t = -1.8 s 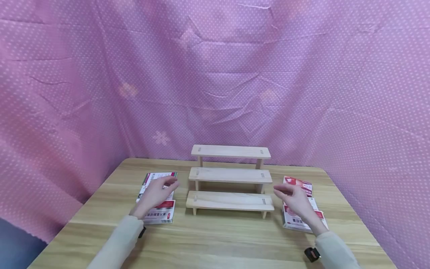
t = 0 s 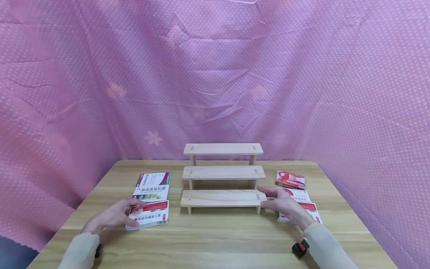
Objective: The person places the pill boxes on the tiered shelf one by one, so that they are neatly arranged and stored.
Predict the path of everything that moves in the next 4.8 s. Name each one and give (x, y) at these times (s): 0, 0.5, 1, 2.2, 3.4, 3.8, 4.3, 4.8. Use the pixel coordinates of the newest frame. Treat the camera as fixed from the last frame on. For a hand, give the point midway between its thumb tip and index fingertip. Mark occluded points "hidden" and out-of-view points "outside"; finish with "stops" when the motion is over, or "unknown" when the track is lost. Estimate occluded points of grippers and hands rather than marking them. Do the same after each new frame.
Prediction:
red and white pill box: (148, 214) (150, 213) (156, 195) (177, 158) (211, 144) (219, 145) (224, 148) (231, 146)
left hand: (140, 215) (140, 214) (144, 197) (163, 164) (196, 150) (204, 149) (211, 147) (217, 146)

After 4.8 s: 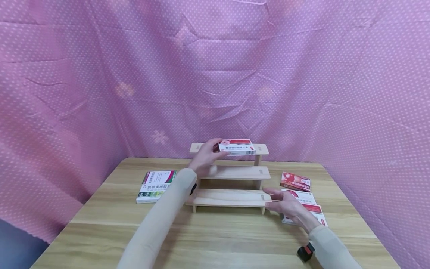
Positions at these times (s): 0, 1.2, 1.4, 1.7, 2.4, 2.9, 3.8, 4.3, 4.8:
left hand: (223, 146) (232, 145) (232, 145) (231, 146) (211, 147) (198, 154) (174, 168) (161, 183) (153, 190)

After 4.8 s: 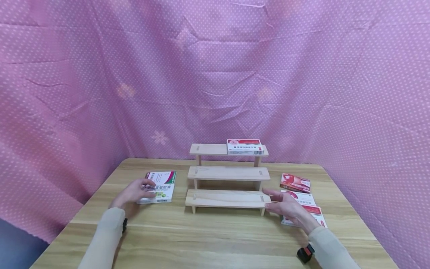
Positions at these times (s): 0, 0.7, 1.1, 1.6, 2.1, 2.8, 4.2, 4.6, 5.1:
white pill box with green plant picture: (157, 193) (157, 192) (158, 193) (160, 194) (162, 193) (164, 164) (202, 148) (207, 146) (208, 147)
left hand: (153, 191) (152, 195) (152, 196) (151, 199) (152, 198) (155, 172) (191, 153) (195, 151) (196, 149)

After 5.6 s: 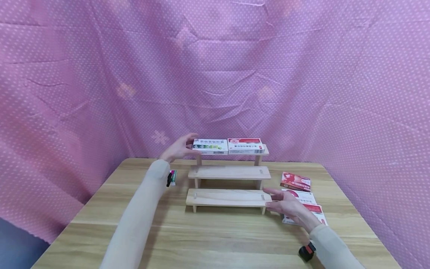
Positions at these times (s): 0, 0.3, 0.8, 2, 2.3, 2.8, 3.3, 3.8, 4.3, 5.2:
white, magenta and green pill box: (173, 177) (173, 177) (173, 177) (173, 177) (173, 177) (173, 177) (173, 177) (173, 177) (173, 177) (162, 176)
left hand: (196, 144) (197, 144) (197, 144) (193, 143) (193, 146) (186, 149) (171, 159) (160, 170) (157, 175) (157, 181)

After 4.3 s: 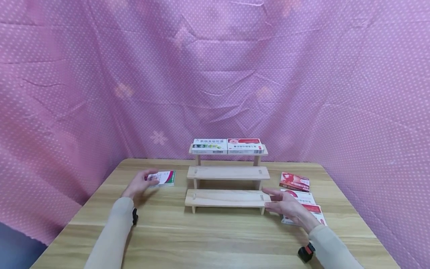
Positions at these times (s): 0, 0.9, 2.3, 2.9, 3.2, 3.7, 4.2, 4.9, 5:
white, magenta and green pill box: (161, 178) (161, 178) (167, 167) (177, 170) (186, 171) (199, 172) (204, 171) (208, 173) (209, 174)
left hand: (156, 176) (156, 182) (156, 175) (165, 176) (172, 177) (185, 175) (190, 173) (195, 173) (195, 174)

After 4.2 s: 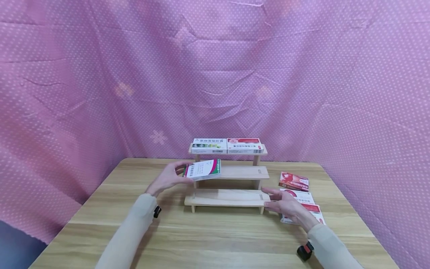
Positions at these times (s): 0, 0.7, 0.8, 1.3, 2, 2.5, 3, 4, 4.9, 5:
left hand: (190, 172) (195, 172) (195, 173) (195, 172) (195, 170) (195, 169) (194, 167) (186, 171) (185, 192) (186, 193)
right hand: (260, 196) (260, 196) (260, 196) (260, 196) (260, 196) (260, 196) (260, 196) (274, 198) (301, 206) (303, 206)

